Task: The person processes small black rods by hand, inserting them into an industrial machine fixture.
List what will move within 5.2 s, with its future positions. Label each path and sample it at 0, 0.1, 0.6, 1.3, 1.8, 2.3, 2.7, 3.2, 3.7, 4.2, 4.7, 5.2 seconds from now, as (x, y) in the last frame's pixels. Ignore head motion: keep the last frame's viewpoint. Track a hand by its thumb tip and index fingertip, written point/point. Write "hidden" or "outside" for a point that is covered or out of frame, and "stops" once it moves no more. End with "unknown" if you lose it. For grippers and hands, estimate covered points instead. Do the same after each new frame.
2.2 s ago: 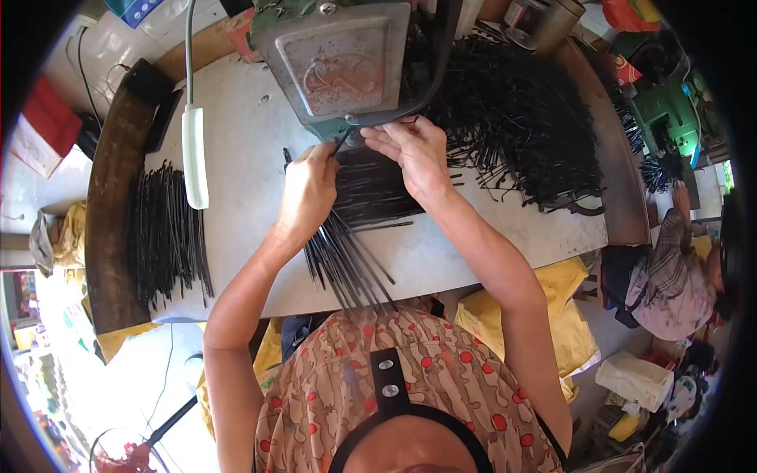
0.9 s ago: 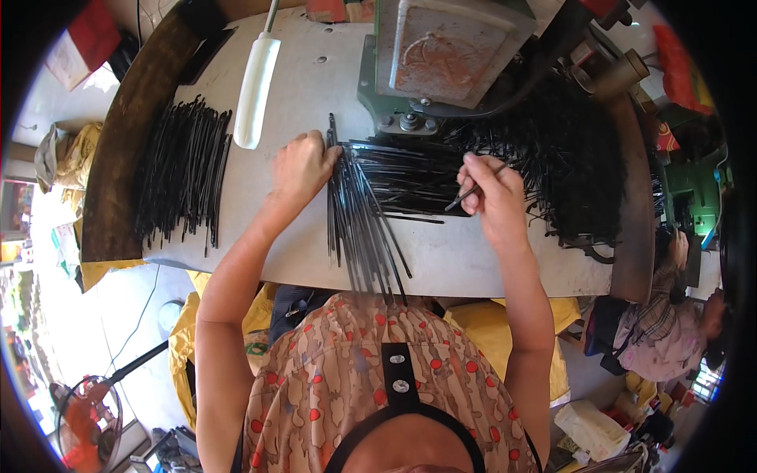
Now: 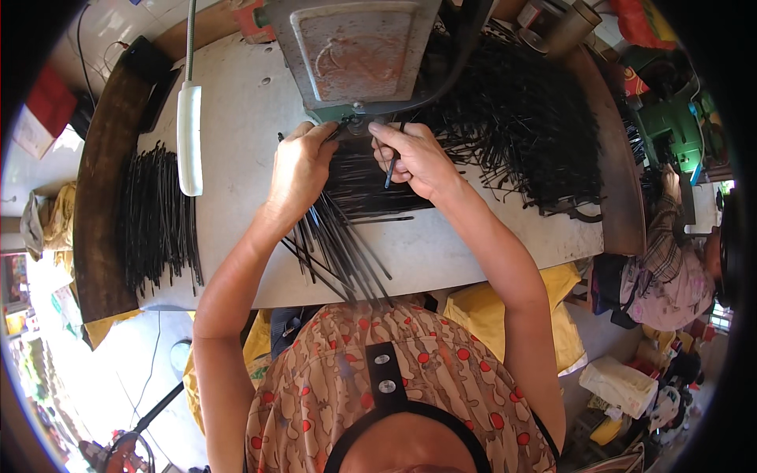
short black rod: (394, 157) (393, 157) (395, 156) (388, 159) (356, 158) (367, 121) (366, 116) (368, 114) (349, 114) (356, 114) (367, 116) (379, 135)
long black rod: (325, 137) (325, 136) (325, 138) (306, 164) (332, 180) (339, 123) (338, 118) (343, 117) (332, 115) (332, 120) (340, 120) (363, 144)
left hand: (331, 143)/(333, 123) (333, 142)/(334, 124) (333, 144)/(334, 125) (317, 160)/(318, 166) (347, 192)/(338, 181) (332, 120)/(341, 131) (328, 109)/(333, 118) (332, 114)/(338, 121) (319, 110)/(326, 118) (328, 114)/(336, 123) (324, 117)/(333, 125) (334, 126)/(343, 127)
right hand: (374, 125)/(379, 145) (373, 124)/(378, 144) (375, 123)/(378, 145) (368, 127)/(374, 147) (372, 138)/(363, 146) (408, 109)/(395, 110) (409, 106)/(399, 110) (408, 107)/(396, 106) (395, 103)/(382, 105) (401, 107)/(391, 109) (412, 114)/(404, 117) (527, 152)/(526, 138)

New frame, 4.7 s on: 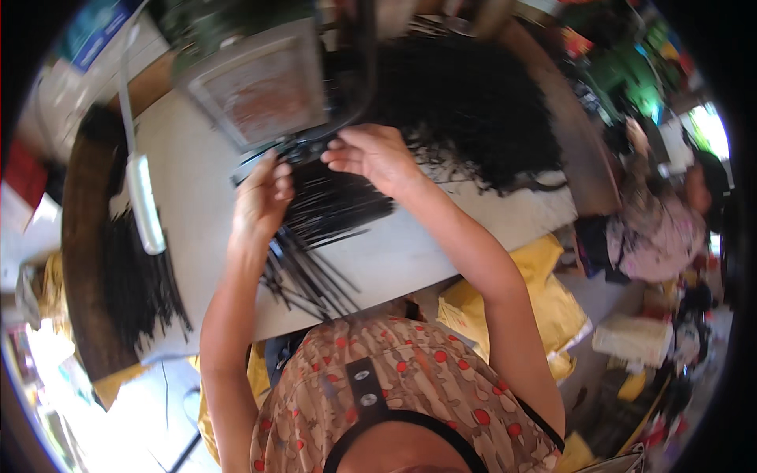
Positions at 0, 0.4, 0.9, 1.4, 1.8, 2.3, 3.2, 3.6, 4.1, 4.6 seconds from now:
short black rod: (305, 142) (320, 157) (331, 200) hidden hidden hidden (273, 203) (273, 197) (276, 195) (281, 190)
long black rod: (282, 151) (308, 169) (313, 218) (285, 238) (283, 266) (288, 249) (294, 235) (292, 235) (287, 234) (296, 228)
thin black wire rod: hidden hidden hidden hidden hidden (410, 181) (378, 207) (374, 205) (371, 210) (341, 221)
left hand: (267, 152)/(277, 158) (276, 159)/(286, 158) (295, 156)/(304, 162) (274, 178)/(279, 185) (273, 202)/(270, 190) (288, 198)/(287, 165) (288, 180)/(286, 155) (288, 175)/(288, 150) (290, 175)/(286, 162) (297, 163)/(285, 163)
right hand: (347, 130)/(341, 134) (471, 137)/(467, 124) (479, 129)/(478, 119) (449, 115)/(448, 107) (392, 131)/(388, 115) (356, 142)/(354, 140) (312, 151)/(313, 163) (306, 150)/(309, 164) (309, 155)/(312, 168) (301, 156)/(306, 171)

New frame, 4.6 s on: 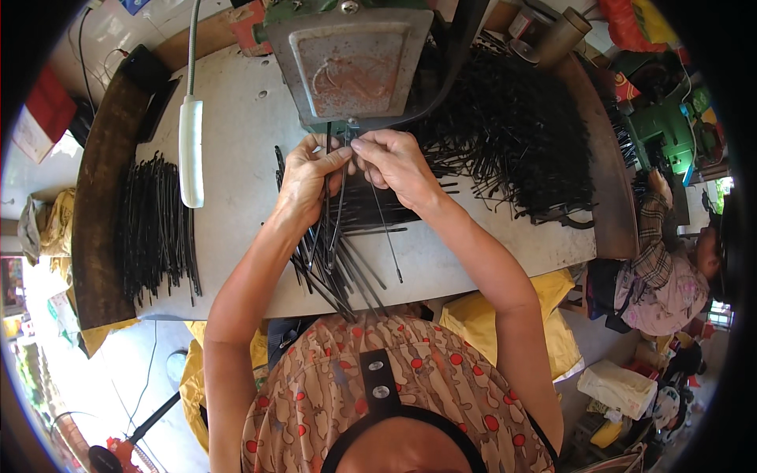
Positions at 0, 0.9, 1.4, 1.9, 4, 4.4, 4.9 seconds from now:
long black rod: (338, 213) (283, 221) (202, 233) stops
thin black wire rod: (382, 215) (279, 232) hidden hidden hidden hidden hidden
short black rod: hidden hidden hidden (367, 181) hidden (335, 141) (340, 146)
left hand: (350, 148)/(337, 146) (318, 150)/(307, 145) (307, 200)/(301, 188) (369, 193)/(366, 189) unknown
right hand: (356, 143)/(357, 158) (453, 140)/(447, 146) (488, 189)/(487, 184) (471, 178)/(477, 178) (367, 144)/(370, 155) (366, 142)/(371, 152) (361, 143)/(364, 156)

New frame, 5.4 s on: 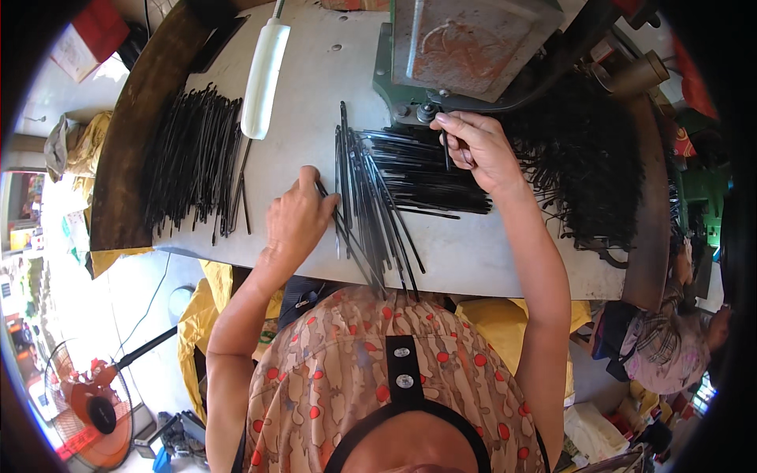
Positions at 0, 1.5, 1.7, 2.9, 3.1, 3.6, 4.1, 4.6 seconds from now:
short black rod: (446, 142) (457, 113) (457, 112) (439, 127) (433, 111) stops
long black rod: (347, 234) (402, 119) (404, 120) (421, 126) (416, 108) (419, 100) stops
left hand: (329, 193)/(315, 173) (399, 127)/(401, 106) unknown
right hand: (443, 117)/(435, 129) (466, 108)/(458, 103) (465, 108)/(457, 102) (453, 122)/(442, 123) (479, 111)/(464, 110) (470, 105)/(455, 102) (470, 110)/(460, 107) unknown

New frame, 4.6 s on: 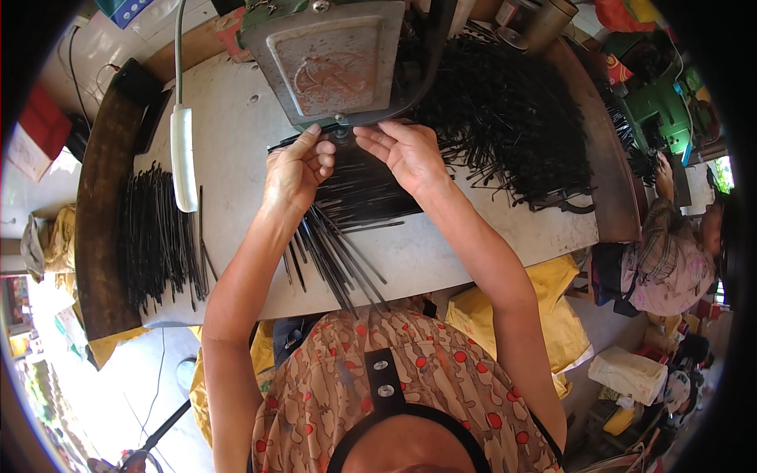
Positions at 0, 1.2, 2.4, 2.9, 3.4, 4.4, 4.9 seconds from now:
short black rod: (349, 125) (349, 128) (316, 170) (319, 171) stops
long black rod: (323, 131) (335, 135) (329, 211) (323, 208) (324, 207) (333, 208) (334, 208)
thin black wire rod: hidden hidden (376, 147) (414, 196) (412, 195) (381, 206) (377, 210)
left hand: (313, 126)/(323, 135) (314, 131)/(323, 138) (332, 157)/(333, 151) (336, 160)/(334, 141) (338, 162)/(335, 140) (342, 152)/(331, 153) (342, 150)/(330, 151)

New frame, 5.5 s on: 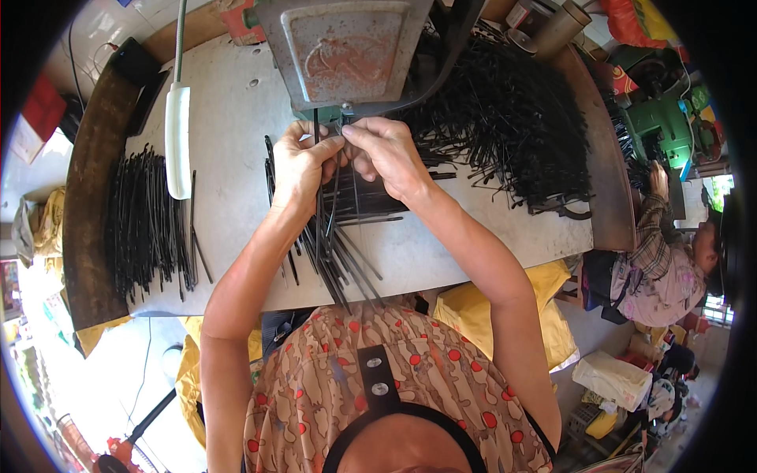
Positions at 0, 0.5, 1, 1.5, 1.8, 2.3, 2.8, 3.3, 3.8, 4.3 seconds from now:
short black rod: (318, 160) (314, 157) (315, 156) (264, 151) hidden hidden hidden hidden hidden hidden
long black rod: (334, 203) (324, 204) (320, 207) (261, 204) (196, 217) stops
thin black wire rod: (356, 201) (347, 202) (342, 205) (247, 214) hidden hidden hidden hidden hidden hidden
short black rod: hidden hidden hidden hidden hidden (382, 179) (367, 149) (328, 128) (331, 129) (357, 153)
left hand: (340, 135)/(326, 132) (337, 136)/(324, 133) (336, 137)/(322, 133) (274, 161)/(266, 149) (277, 192)/(276, 176) (367, 201)/(372, 197) (361, 163)/(366, 151) (320, 137)/(321, 124) (325, 137)/(325, 128) (344, 163)/(343, 158)
right hand: (349, 130)/(346, 142) (345, 128)/(344, 141) (359, 131)/(357, 141) (481, 149)/(476, 146) (489, 179)/(485, 171) (479, 173)/(475, 165) (405, 141)/(401, 135) (359, 138)/(358, 141) (361, 131)/(357, 140) (357, 126)/(358, 141)

